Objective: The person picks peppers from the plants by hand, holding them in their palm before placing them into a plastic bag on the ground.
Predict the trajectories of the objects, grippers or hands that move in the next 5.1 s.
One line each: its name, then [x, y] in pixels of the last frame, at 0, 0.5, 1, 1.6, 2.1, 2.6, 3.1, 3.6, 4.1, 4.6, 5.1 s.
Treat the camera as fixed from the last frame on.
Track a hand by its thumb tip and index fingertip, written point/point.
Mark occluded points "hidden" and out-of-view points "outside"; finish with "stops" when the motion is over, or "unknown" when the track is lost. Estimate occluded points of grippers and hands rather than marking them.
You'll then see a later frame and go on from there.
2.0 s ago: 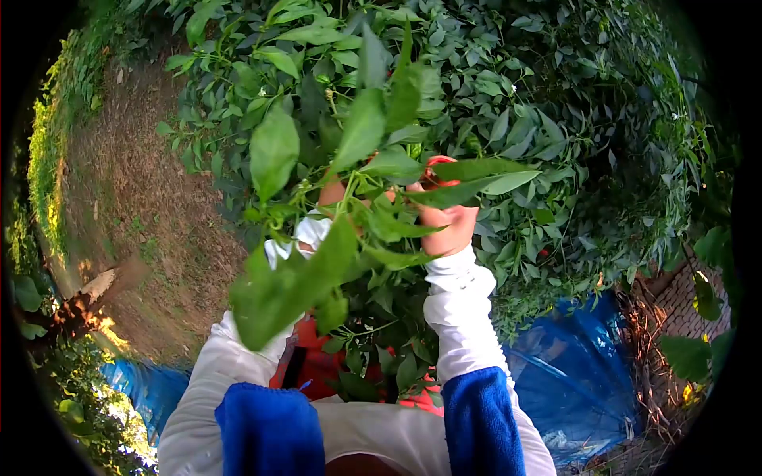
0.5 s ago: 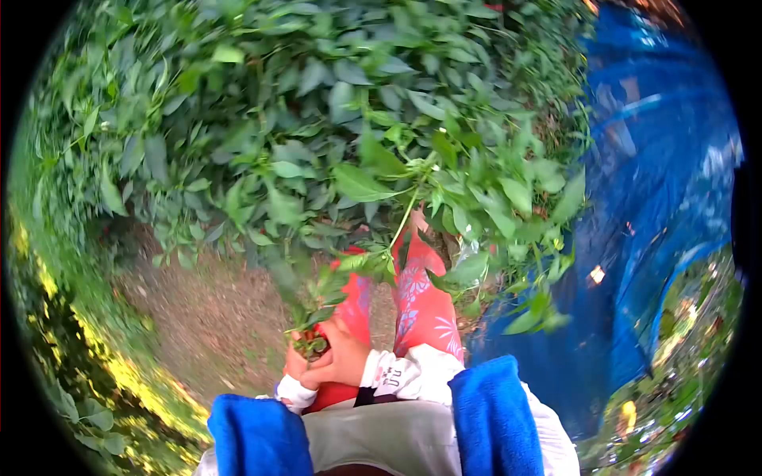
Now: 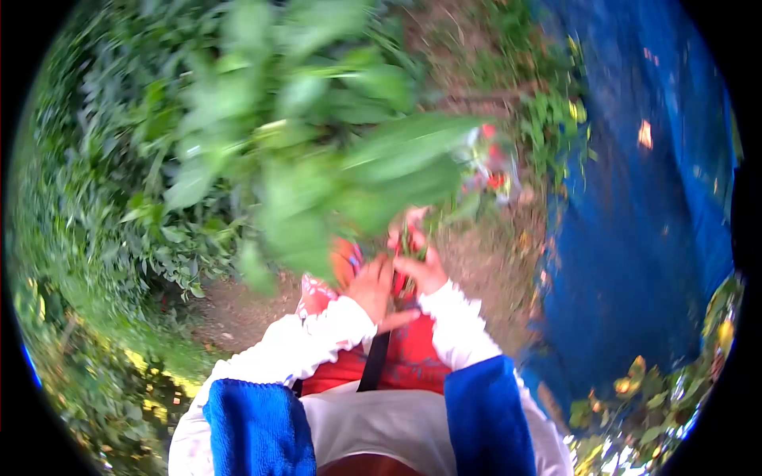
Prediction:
bunch of red peppers with leaves: [406, 264] [500, 222] [492, 182] [501, 175] [491, 172] hidden hidden hidden hidden hidden hidden
clear plastic bag of peppers: [488, 164] [488, 164] [488, 159] [487, 159] [472, 171] [303, 249] hidden hidden hidden hidden hidden
left hand: [415, 310]/[393, 258] [488, 213]/[477, 191] [491, 177]/[482, 174] [486, 186]/[489, 187] [473, 214]/[466, 207] [238, 232]/[220, 222] [236, 267]/[239, 259] [231, 273]/[233, 266] [239, 277]/[239, 269] [230, 282]/[232, 271] [235, 279]/[236, 271]
right hand: [398, 260]/[401, 238] [507, 207]/[509, 206] [493, 196]/[501, 183] [476, 184]/[478, 171] [502, 185]/[504, 174] [272, 266]/[266, 258] [146, 197]/[146, 188] [195, 207]/[199, 205] [236, 251]/[235, 246] [236, 273]/[234, 265] [280, 240]/[279, 230]

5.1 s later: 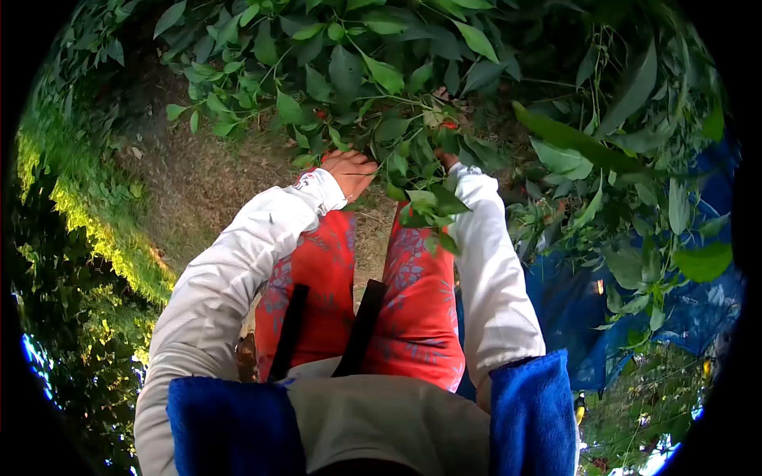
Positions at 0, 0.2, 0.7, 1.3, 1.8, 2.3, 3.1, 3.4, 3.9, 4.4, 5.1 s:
bunch of red, orange and green peppers: [449, 124] [500, 186] [503, 194] [455, 174] [449, 163] [424, 166] [389, 172] [390, 178] [392, 190] [389, 236] outside
left hand: [366, 180]/[372, 168] [375, 175]/[382, 163] [369, 170]/[379, 158] [355, 177]/[364, 166] [359, 183]/[366, 168] [389, 185]/[394, 169] [423, 125]/[422, 123] [428, 115]/[427, 124] [412, 156]/[411, 148] [354, 144]/[352, 134] [459, 57]/[471, 40]
right hand: [438, 171]/[440, 157] [479, 190]/[487, 181] [492, 206]/[497, 184] [477, 189]/[468, 172] [446, 185]/[451, 179] [449, 157]/[452, 147] [385, 176]/[381, 165] [430, 169]/[430, 158] [411, 173]/[405, 157] [389, 210]/[384, 210] unknown

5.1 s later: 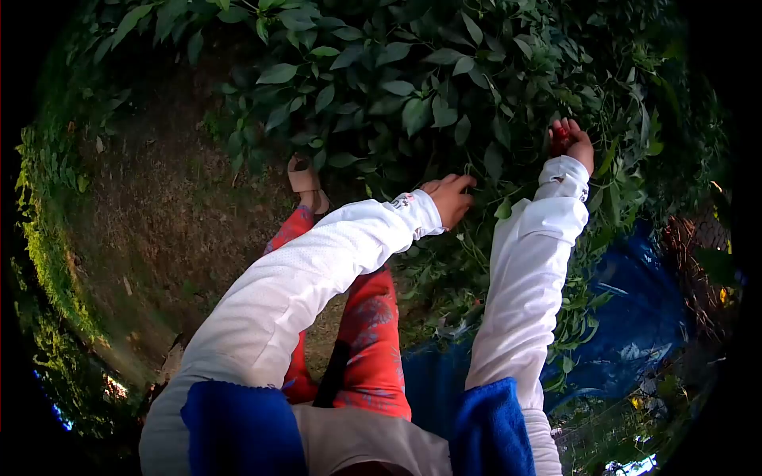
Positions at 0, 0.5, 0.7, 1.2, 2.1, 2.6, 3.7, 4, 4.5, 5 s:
bunch of red, orange and green peppers: [561, 138] hidden hidden hidden [522, 97] hidden hidden hidden hidden hidden
left hand: [462, 211]/[470, 201] [485, 99]/[503, 83] [433, 98]/[441, 87] [455, 133]/[442, 128] [508, 82]/[505, 76] [517, 75]/[507, 72] [448, 81]/[426, 83] [407, 17]/[391, 25] [363, 55]/[356, 52] [371, 56]/[369, 44]
right hand: [569, 121]/[567, 114] [472, 130]/[473, 112] [483, 123]/[481, 115] [514, 87]/[520, 93] [525, 72]/[515, 74] [517, 72]/[516, 79] [469, 71]/[473, 64] [443, 87]/[446, 74] [382, 29]/[370, 18] [384, 29]/[390, 35]

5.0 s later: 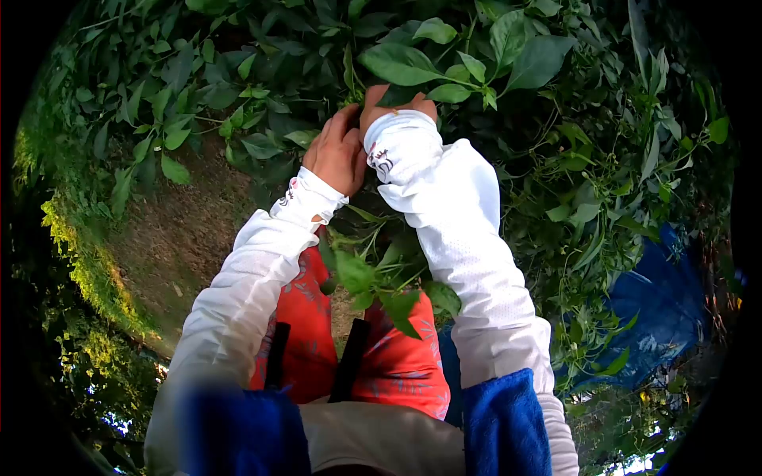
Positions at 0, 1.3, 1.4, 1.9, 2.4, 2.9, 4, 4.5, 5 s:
bunch of red, orange and green peppers: hidden [249, 198] [269, 188] [268, 180] hidden hidden [297, 186] [298, 165] [275, 160]
left hand: [364, 150]/[360, 136] [238, 190]/[257, 181] [258, 176]/[277, 170] [266, 194]/[280, 164] [336, 138]/[344, 129] [272, 143]/[283, 134] [289, 193]/[299, 178] [289, 184]/[300, 160] [275, 183]/[288, 135]
right hand: [375, 104]/[384, 102] [349, 128]/[354, 116] [362, 100]/[360, 99] [309, 143]/[307, 131] [365, 63]/[357, 55] [352, 113]/[342, 110] [352, 138]/[358, 131] [343, 151]/[341, 144] [299, 169]/[301, 166]

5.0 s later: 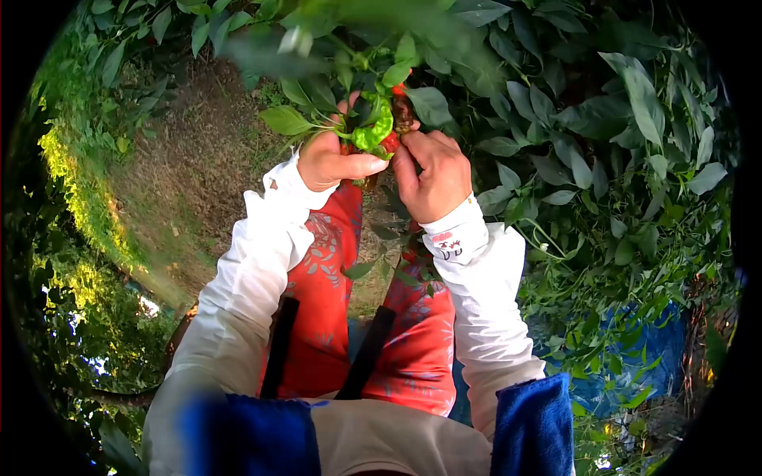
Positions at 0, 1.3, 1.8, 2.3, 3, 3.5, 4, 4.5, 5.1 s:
bunch of red, orange and green peppers: [376, 131] [345, 177] [318, 107] [170, 127] [94, 182] [412, 361] [467, 374] [473, 359] [472, 324]
left hand: [375, 165]/[397, 102] [308, 199]/[387, 174] [303, 159]/[345, 88] [126, 222]/[188, 74] [91, 257]/[101, 168] [405, 426]/[441, 392] [464, 400]/[467, 388] [473, 376]/[475, 371] [473, 335]/[477, 328]
right hand: [401, 150]/[404, 146] [432, 110]/[433, 106] [390, 219]/[402, 215] [174, 226]/[172, 195] [39, 272]/[24, 218] [489, 352]/[445, 347] [473, 368]/[474, 360] [474, 349]/[474, 340] [497, 326]/[498, 318]

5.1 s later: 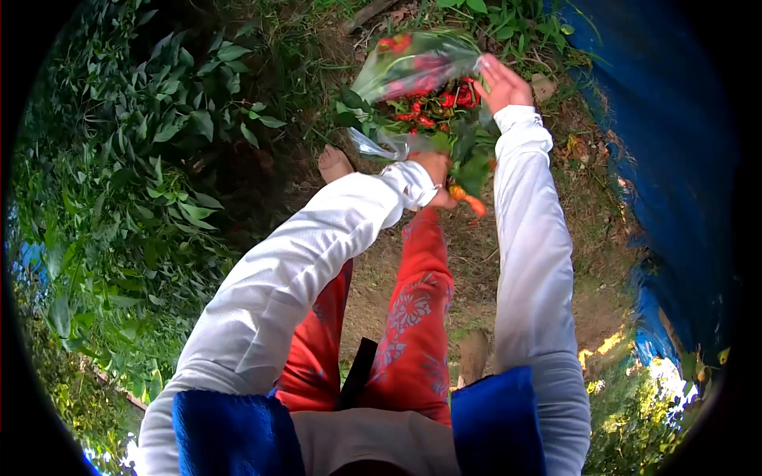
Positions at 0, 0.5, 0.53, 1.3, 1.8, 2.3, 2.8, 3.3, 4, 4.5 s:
bunch of red, orange and green peppers: [462, 170] [436, 107] [436, 107] [436, 107] [436, 107] [436, 107] [436, 107] [436, 107] hidden hidden
small red pepper: hidden hidden hidden [511, 88] [511, 88] [505, 99] [497, 112] hidden hidden hidden
left hand: [449, 200]/[446, 176] [429, 103]/[435, 72] [428, 111]/[436, 78] [511, 306]/[514, 292] [519, 296]/[521, 282] [518, 290]/[520, 276] [515, 296]/[514, 285] [477, 318]/[474, 311] [232, 294]/[225, 284] [254, 307]/[250, 301]
right hand: [500, 66]/[486, 57] [514, 62]/[498, 49] [513, 63]/[497, 50] [517, 112]/[516, 101] [515, 122]/[520, 102] [506, 93]/[503, 85] [497, 136]/[499, 125] [439, 206]/[438, 206] [247, 245]/[247, 237] [223, 272]/[217, 264]

